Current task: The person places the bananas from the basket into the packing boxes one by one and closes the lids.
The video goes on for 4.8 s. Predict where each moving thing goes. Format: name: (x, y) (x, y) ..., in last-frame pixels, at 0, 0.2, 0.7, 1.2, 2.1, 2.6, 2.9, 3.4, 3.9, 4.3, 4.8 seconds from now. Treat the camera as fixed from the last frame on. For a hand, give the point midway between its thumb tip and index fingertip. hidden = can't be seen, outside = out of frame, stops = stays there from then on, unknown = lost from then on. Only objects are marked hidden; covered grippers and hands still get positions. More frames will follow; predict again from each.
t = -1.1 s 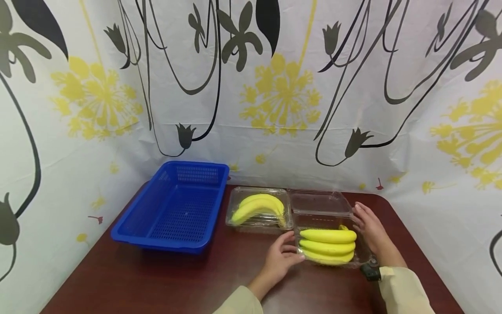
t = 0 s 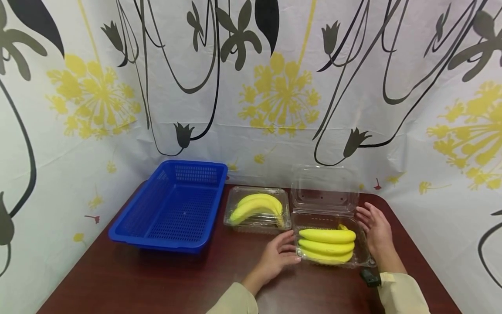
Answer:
clear plastic clamshell box with bananas: (328, 227) (328, 227) (331, 231) (331, 236) (330, 237) (329, 238) (329, 238) (328, 237) (327, 235) (326, 231) (326, 231)
left hand: (301, 245) (300, 245) (299, 244) (299, 244) (299, 233) (302, 239) stops
right hand: (373, 206) (374, 206) (378, 206) (379, 207) (376, 219) (370, 225) (370, 227) (371, 230) stops

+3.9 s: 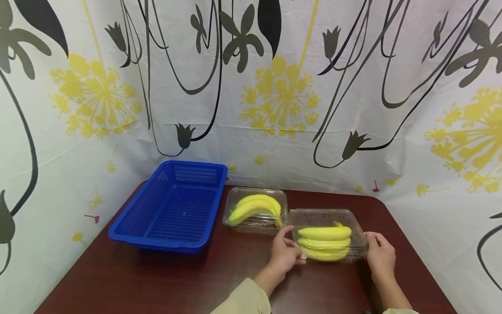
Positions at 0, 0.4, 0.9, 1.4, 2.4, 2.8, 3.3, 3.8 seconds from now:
clear plastic clamshell box with bananas: (326, 235) (325, 232) (325, 232) (324, 230) (323, 228) (322, 228) (323, 228) (325, 221)
right hand: (371, 233) (371, 234) (370, 233) (368, 235) (366, 239) (366, 243) (365, 242) (366, 237)

